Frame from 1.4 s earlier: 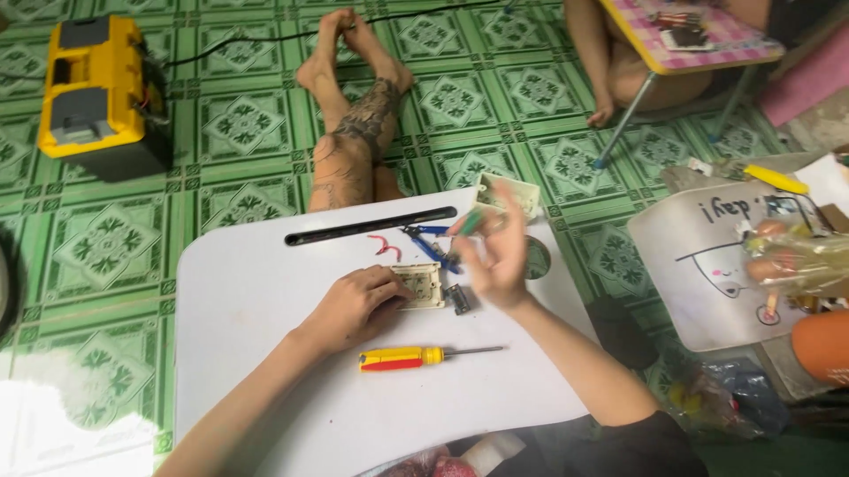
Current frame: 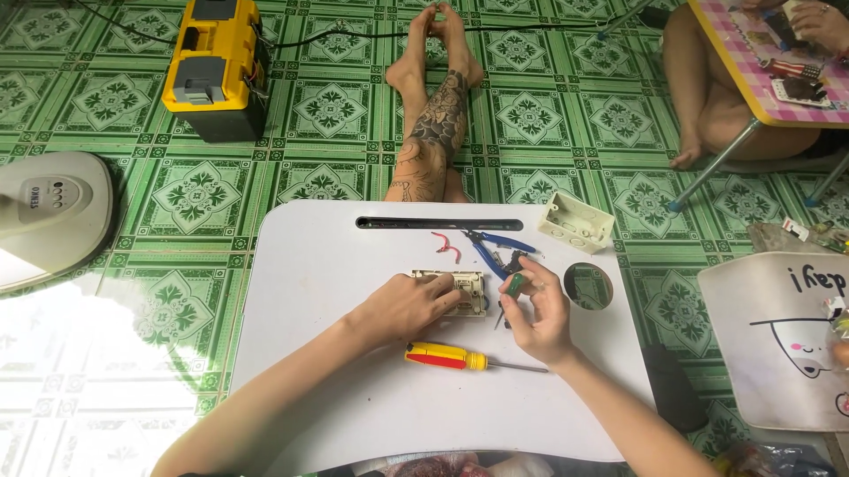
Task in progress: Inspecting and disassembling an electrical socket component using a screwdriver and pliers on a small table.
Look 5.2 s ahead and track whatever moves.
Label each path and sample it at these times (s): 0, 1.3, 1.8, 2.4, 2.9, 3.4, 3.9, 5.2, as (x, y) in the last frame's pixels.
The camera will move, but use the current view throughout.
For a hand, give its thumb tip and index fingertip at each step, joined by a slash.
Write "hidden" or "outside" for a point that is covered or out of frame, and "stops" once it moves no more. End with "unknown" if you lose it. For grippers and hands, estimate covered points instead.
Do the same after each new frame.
green-handled screwdriver: (513, 290) (587, 229) (545, 187) (445, 281) (473, 286) (469, 291) (467, 285) (443, 298)
cream socket faceplate: (450, 293) (448, 293) (446, 296) (427, 278) (442, 289) (448, 299) (445, 305) hidden
left hand: (441, 312)/(452, 301) (434, 311)/(449, 301) (427, 309)/(443, 298) (434, 313)/(433, 308) (441, 307)/(439, 303) (439, 313)/(445, 297) stops
right hand: (506, 296)/(522, 257) (586, 205)/(632, 159) (539, 167)/(581, 110) (438, 293)/(409, 272) (466, 295)/(466, 257) (459, 293)/(459, 269) (467, 291)/(469, 253) (434, 305)/(426, 297)

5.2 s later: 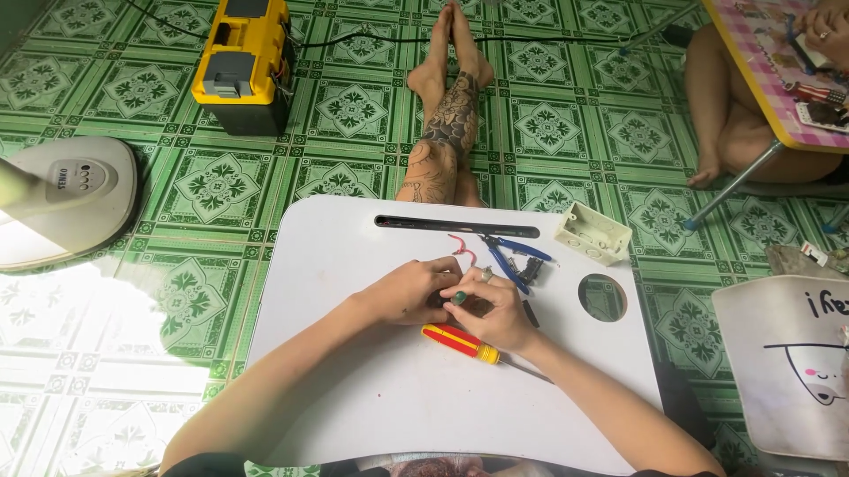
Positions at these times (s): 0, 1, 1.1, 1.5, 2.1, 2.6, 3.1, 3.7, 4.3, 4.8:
right hand: (450, 305)/(443, 296) (450, 302)/(448, 293) (452, 303)/(447, 289) (451, 307)/(446, 282) (455, 305)/(445, 287) (455, 306)/(452, 295) (461, 307)/(446, 277) (454, 307)/(442, 286) (465, 305)/(448, 275) (465, 306)/(446, 280)

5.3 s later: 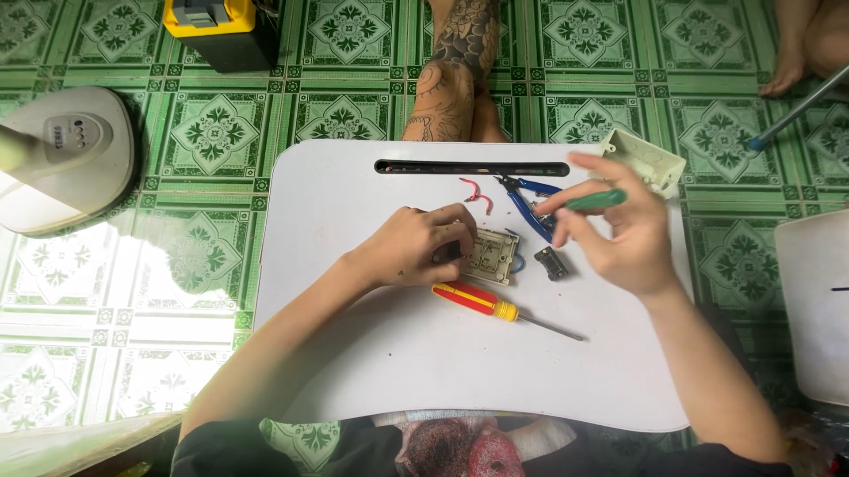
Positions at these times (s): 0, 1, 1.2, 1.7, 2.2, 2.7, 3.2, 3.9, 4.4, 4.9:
green-handled screwdriver: (584, 203) (617, 182) (615, 182) (573, 212) (534, 232) (526, 243) (531, 295) (521, 305) (598, 278) (445, 210)
cream socket faceplate: (480, 253) (478, 252) (478, 252) (478, 247) (477, 249) (473, 249) (472, 249) (470, 250) (500, 209) (393, 191)
black socket module: (450, 250) (459, 246) (459, 246) (458, 242) (455, 243) (447, 235) (441, 202) (428, 211) (445, 222) (461, 234)
left hand: (462, 267)/(460, 255) (530, 206)/(536, 198) (523, 209)/(525, 199) (453, 265)/(458, 225) (457, 266)/(458, 229) (445, 262)/(452, 224) (440, 226)/(450, 186) (449, 234)/(436, 210) (470, 250)/(468, 221) (483, 272)/(494, 256)
right hand: (567, 215)/(571, 156) (608, 202)/(619, 159) (607, 202)/(620, 159) (557, 238)/(553, 205) (530, 256)/(517, 237) (525, 263)/(515, 248) (501, 275)/(499, 277) (492, 280)/(496, 283) (536, 245)/(542, 244) (416, 206)/(416, 206)

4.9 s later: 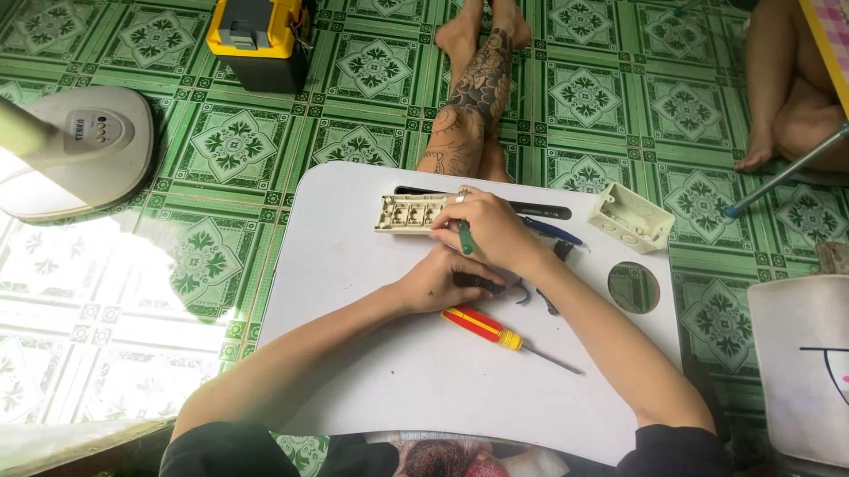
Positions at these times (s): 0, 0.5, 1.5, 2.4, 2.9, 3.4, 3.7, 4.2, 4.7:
green-handled screwdriver: (464, 236) (561, 302) (553, 297) (552, 299) (542, 303) stops
black socket module: (473, 261) (488, 273) stops
left hand: (493, 298)/(505, 284) (498, 287)/(501, 272) stops
right hand: (438, 230)/(438, 229) (534, 292)/(533, 284) (545, 294)/(548, 285) (545, 293)/(547, 283) (532, 292)/(531, 286) (525, 297)/(530, 276) (532, 296)/(538, 274) (536, 299)/(547, 271) (537, 298)/(552, 267)

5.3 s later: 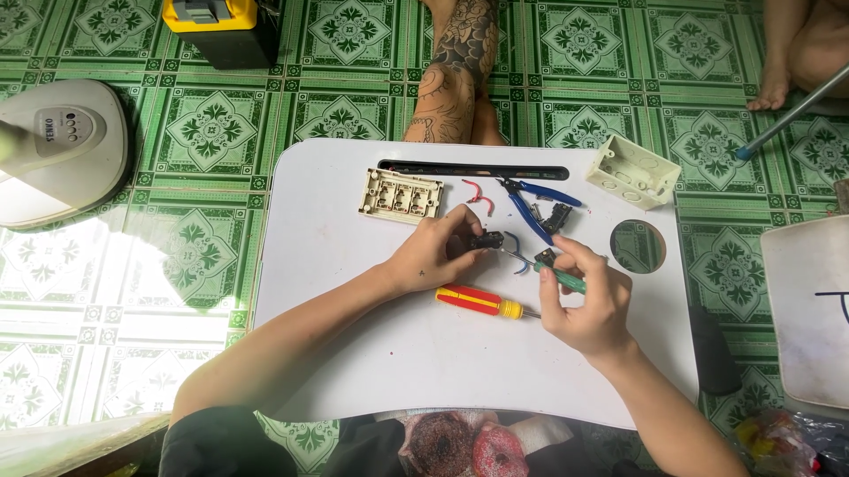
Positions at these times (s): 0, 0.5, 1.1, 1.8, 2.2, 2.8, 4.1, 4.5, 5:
green-handled screwdriver: (556, 273) (527, 282) (518, 289) (519, 291) (560, 270) (510, 282) stops
cream socket faceplate: (401, 195) (401, 195) (401, 195) (401, 195) (401, 195) (401, 195) (412, 199) (444, 214) (442, 227)
black socket module: (484, 241) (484, 244) (488, 246) (489, 247) (489, 240) (494, 239) (510, 269) stops
left hand: (479, 257)/(478, 235) (481, 265)/(472, 248) (484, 266)/(475, 251) (484, 266)/(474, 251) (485, 260)/(475, 241) (486, 257)/(478, 238) (410, 232)/(413, 181) (435, 253)/(449, 181) (445, 218)/(452, 186)
right hand: (548, 265)/(558, 237) (521, 280)/(527, 257) (512, 288)/(510, 266) (508, 285)/(509, 265) (549, 263)/(549, 259) (506, 275)/(509, 272) (515, 267)/(519, 263) stops

